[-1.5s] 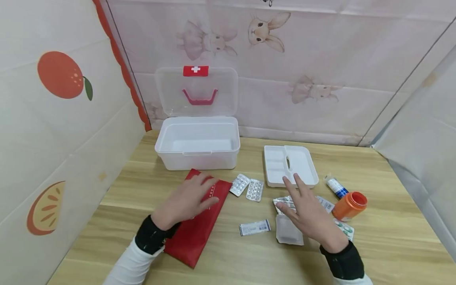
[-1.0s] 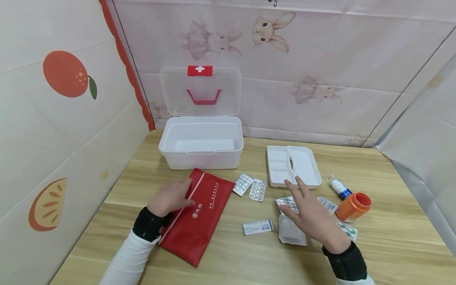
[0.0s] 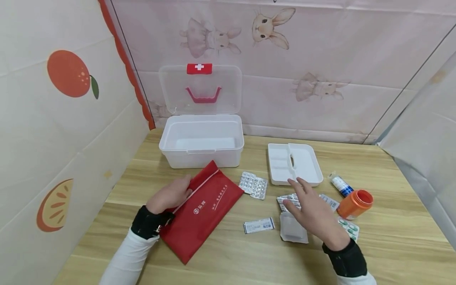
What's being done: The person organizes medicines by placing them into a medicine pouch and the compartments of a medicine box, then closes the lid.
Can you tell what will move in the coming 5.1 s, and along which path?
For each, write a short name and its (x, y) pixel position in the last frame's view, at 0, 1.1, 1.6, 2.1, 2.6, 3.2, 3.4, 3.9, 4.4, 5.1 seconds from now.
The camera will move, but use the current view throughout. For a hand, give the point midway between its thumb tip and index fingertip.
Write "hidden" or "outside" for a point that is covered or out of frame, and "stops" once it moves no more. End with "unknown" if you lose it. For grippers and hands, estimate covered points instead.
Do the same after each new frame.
red zippered medicine pouch: (200, 211) (224, 198) (223, 198) (225, 198) (217, 196) stops
small blister pack of white pills: (247, 182) (247, 182) (247, 182) (247, 182) (247, 182) (247, 182) (247, 182) (245, 181) (245, 182) (242, 166)
left hand: (190, 188) (218, 191) (214, 192) (215, 197) (204, 187) (200, 208) (199, 208) (202, 208) stops
right hand: (283, 192) (227, 224) (218, 215) (212, 218) (221, 213) (223, 202) (241, 183) (240, 180) (240, 182) (236, 169)

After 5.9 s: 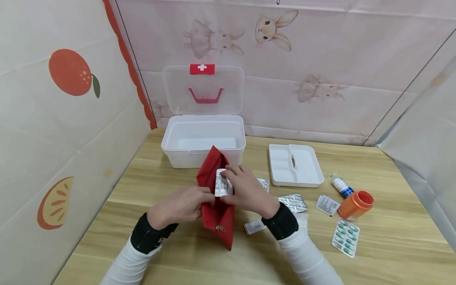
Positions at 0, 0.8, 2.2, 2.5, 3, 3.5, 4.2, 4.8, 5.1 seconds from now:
small silver blister pack of round pills: (263, 185) (263, 185) (263, 185) (263, 185) (261, 190) (259, 190) (259, 188) (255, 189) (250, 183)
right hand: (218, 186) (219, 191) (264, 168) (271, 171) (259, 188) (258, 190) (256, 193) (253, 190) (248, 184)

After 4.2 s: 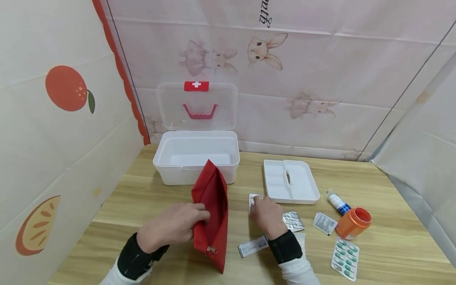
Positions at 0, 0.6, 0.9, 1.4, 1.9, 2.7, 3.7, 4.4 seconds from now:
small silver blister pack of round pills: (254, 204) (250, 205) (245, 198) (234, 184) (220, 194) (218, 197) hidden (221, 209)
right hand: (251, 209) (248, 206) (243, 199) (230, 194) (216, 198) (213, 207) (211, 209) (245, 186)

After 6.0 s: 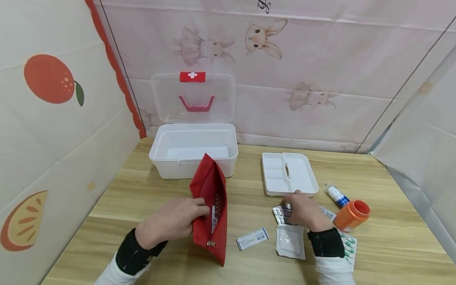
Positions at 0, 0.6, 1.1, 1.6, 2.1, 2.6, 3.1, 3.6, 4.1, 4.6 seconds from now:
foil blister pack of red-orange capsules: (285, 214) (281, 212) (270, 193) (259, 185) (247, 178) (217, 197) (213, 217) (211, 224) stops
right hand: (283, 213) (281, 208) (270, 192) (263, 182) (244, 190) (213, 209) (207, 212) (207, 216) (227, 201) (287, 199)

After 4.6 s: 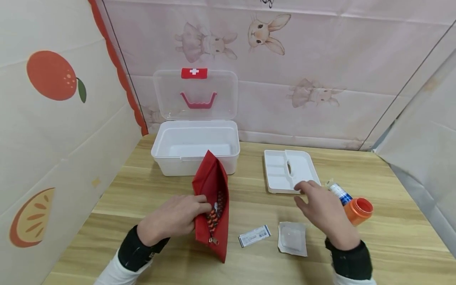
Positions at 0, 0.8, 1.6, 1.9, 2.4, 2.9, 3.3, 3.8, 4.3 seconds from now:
blister pack of green capsules: hidden hidden (343, 245) (345, 247) (330, 226) (288, 206) (256, 202) (231, 192) (218, 196)

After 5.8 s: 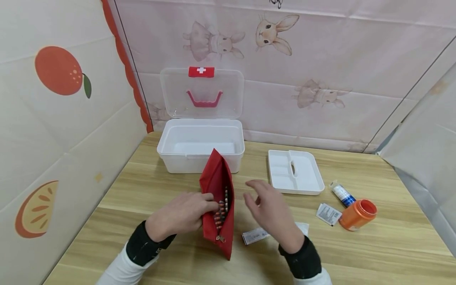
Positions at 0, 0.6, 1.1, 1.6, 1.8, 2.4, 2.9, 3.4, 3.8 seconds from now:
orange pill bottle: (358, 215) (358, 215) (358, 215) (358, 215) (356, 215) (361, 204) (343, 179) (273, 190) (245, 191)
right hand: (242, 189) (305, 172) (359, 186) (363, 199) (360, 202) (365, 195) (350, 168) (272, 179) (246, 191)

